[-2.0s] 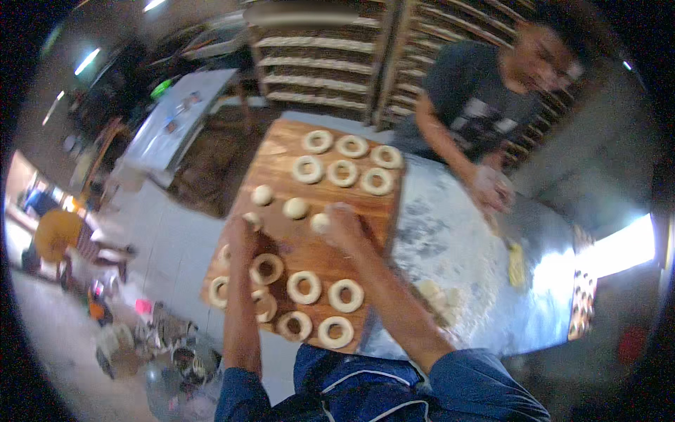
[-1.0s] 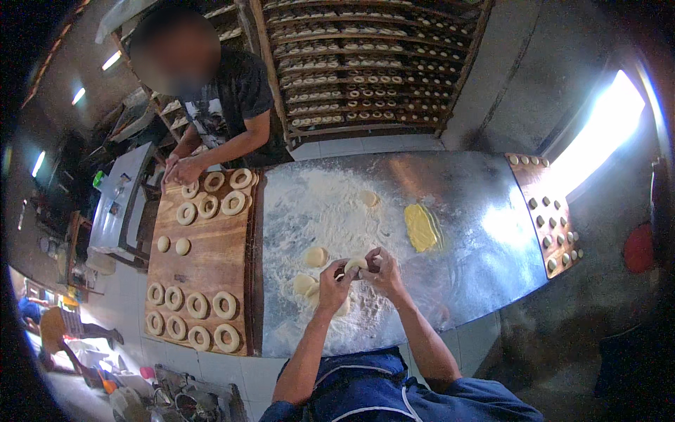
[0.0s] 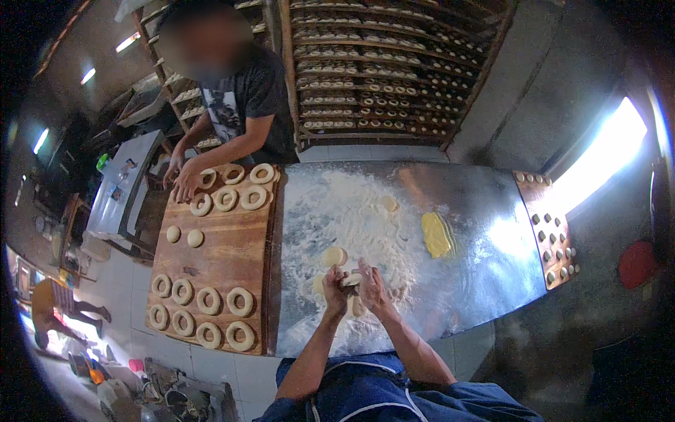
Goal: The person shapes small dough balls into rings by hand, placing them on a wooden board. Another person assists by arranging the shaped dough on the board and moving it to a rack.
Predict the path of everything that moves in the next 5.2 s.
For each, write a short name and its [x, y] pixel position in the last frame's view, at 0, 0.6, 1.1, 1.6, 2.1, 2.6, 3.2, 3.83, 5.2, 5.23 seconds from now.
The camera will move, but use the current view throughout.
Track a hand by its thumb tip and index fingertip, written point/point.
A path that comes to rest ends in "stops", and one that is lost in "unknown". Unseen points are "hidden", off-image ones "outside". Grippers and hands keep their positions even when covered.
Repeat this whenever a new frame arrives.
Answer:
dough ball shaped into a ring: [351, 280] [300, 281] [282, 283] [260, 281] [253, 264] [246, 263] stops
dough ball shaped into a ring: [334, 256] [334, 256] [334, 256] [334, 256] [341, 257] [333, 268] [367, 280] [356, 292] [220, 265] [220, 265]
left hand: [329, 268]/[339, 271] [285, 264]/[294, 272] [270, 266]/[281, 271] [262, 269]/[265, 274] [250, 258]/[245, 252] [331, 272]/[330, 265] [343, 275]/[346, 270] [353, 283]/[349, 289] [210, 258]/[210, 264] [209, 257]/[208, 262]
right hand: [357, 268]/[355, 274] [317, 286]/[309, 267] [293, 288]/[296, 279] [252, 281]/[252, 283] [346, 261]/[357, 253] [338, 277]/[357, 251] [382, 264]/[367, 270] [364, 277]/[352, 287] [227, 272]/[231, 246] [228, 269]/[232, 243]

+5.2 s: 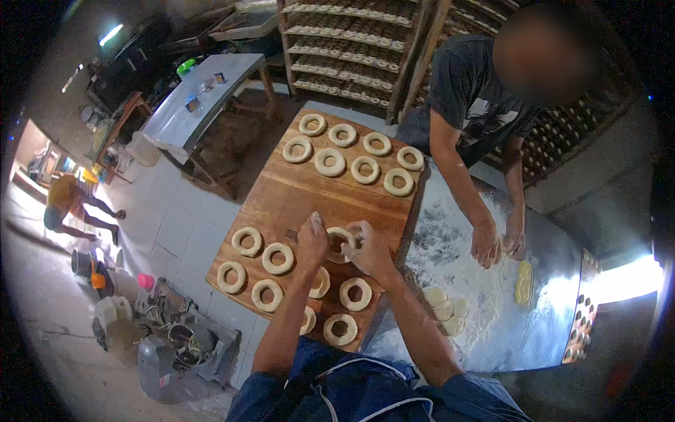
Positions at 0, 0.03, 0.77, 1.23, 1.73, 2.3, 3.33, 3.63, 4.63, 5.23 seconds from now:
dough ball shaped into a ring: [433, 296] [433, 296] [439, 292] [476, 304] [474, 313] [453, 308] [341, 267] [310, 249] [295, 225] [295, 225]
dough ball shaped into a ring: hidden hidden hidden hidden hidden hidden [428, 301] [428, 301] [443, 303] [482, 325]
left hand: [327, 231]/[322, 237] [323, 228]/[317, 233] [412, 275]/[408, 264] [469, 302]/[465, 295] [464, 306]/[467, 298] [447, 290]/[444, 298] [332, 248]/[329, 254] [282, 229]/[295, 240] [419, 293]/[418, 282] [469, 323]/[464, 308]
right hand: [343, 253]/[354, 225] [348, 252]/[360, 223] [435, 294]/[443, 287] [468, 306]/[485, 290] [482, 299]/[472, 296] [464, 291]/[443, 301] [334, 268]/[338, 266] [306, 245]/[310, 245] [440, 308]/[449, 298] [471, 332]/[477, 307]

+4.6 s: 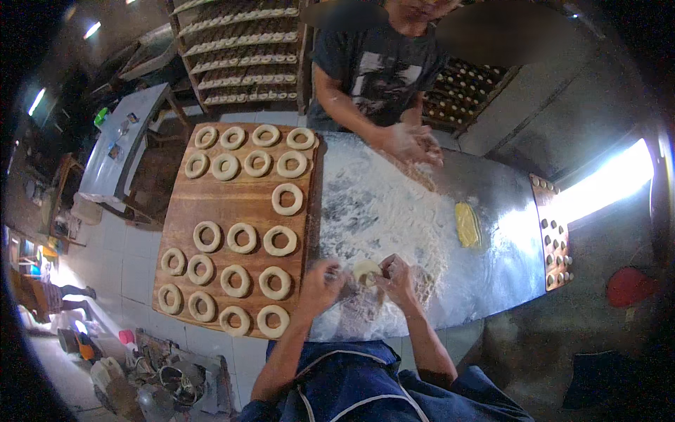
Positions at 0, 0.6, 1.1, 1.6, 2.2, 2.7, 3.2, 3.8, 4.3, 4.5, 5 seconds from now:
dough ball shaped into a ring: [367, 272] [413, 284] [418, 287] [367, 282] [242, 264] [175, 234] [182, 234] [176, 229] stops
dough ball shaped into a ring: hidden hidden hidden hidden hidden hidden hidden [395, 282] [429, 296] [431, 300] [410, 293]
left hand: [338, 269]/[335, 259] [405, 285]/[396, 271] [405, 274]/[395, 271] [354, 266]/[355, 278] [210, 257]/[228, 263] [159, 231]/[170, 239] [174, 229]/[171, 225] [355, 270]/[353, 256] [414, 293]/[409, 281] [422, 303]/[417, 283] [400, 280]/[392, 283]
right hand: [372, 278]/[379, 265] [413, 293]/[411, 266] [422, 263]/[402, 281] [368, 277]/[365, 265] [256, 265]/[253, 260] [180, 233]/[183, 230] [302, 261]/[301, 244] [392, 286]/[402, 282] [416, 302]/[416, 276] [430, 278]/[414, 276] [411, 273]/[395, 285]

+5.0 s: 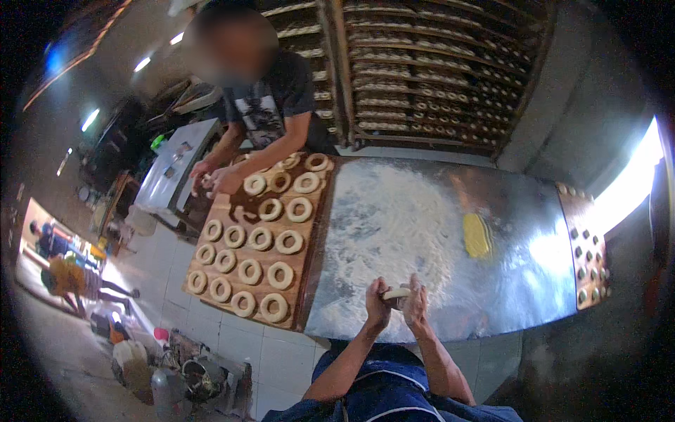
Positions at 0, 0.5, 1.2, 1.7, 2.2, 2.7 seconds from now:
dough ball shaped into a ring: [397, 294] [341, 288] [254, 249] [240, 229] [231, 209] [231, 209]
left hand: [392, 285]/[386, 288] [335, 275]/[341, 285] [255, 242]/[262, 247] [238, 221]/[243, 228] [223, 221]/[221, 221] [195, 291]/[196, 290]
right hand: [404, 278]/[393, 292] [353, 276]/[353, 286] [264, 247]/[272, 247] [256, 227]/[253, 227] [290, 248]/[296, 229] [399, 270]/[403, 270]

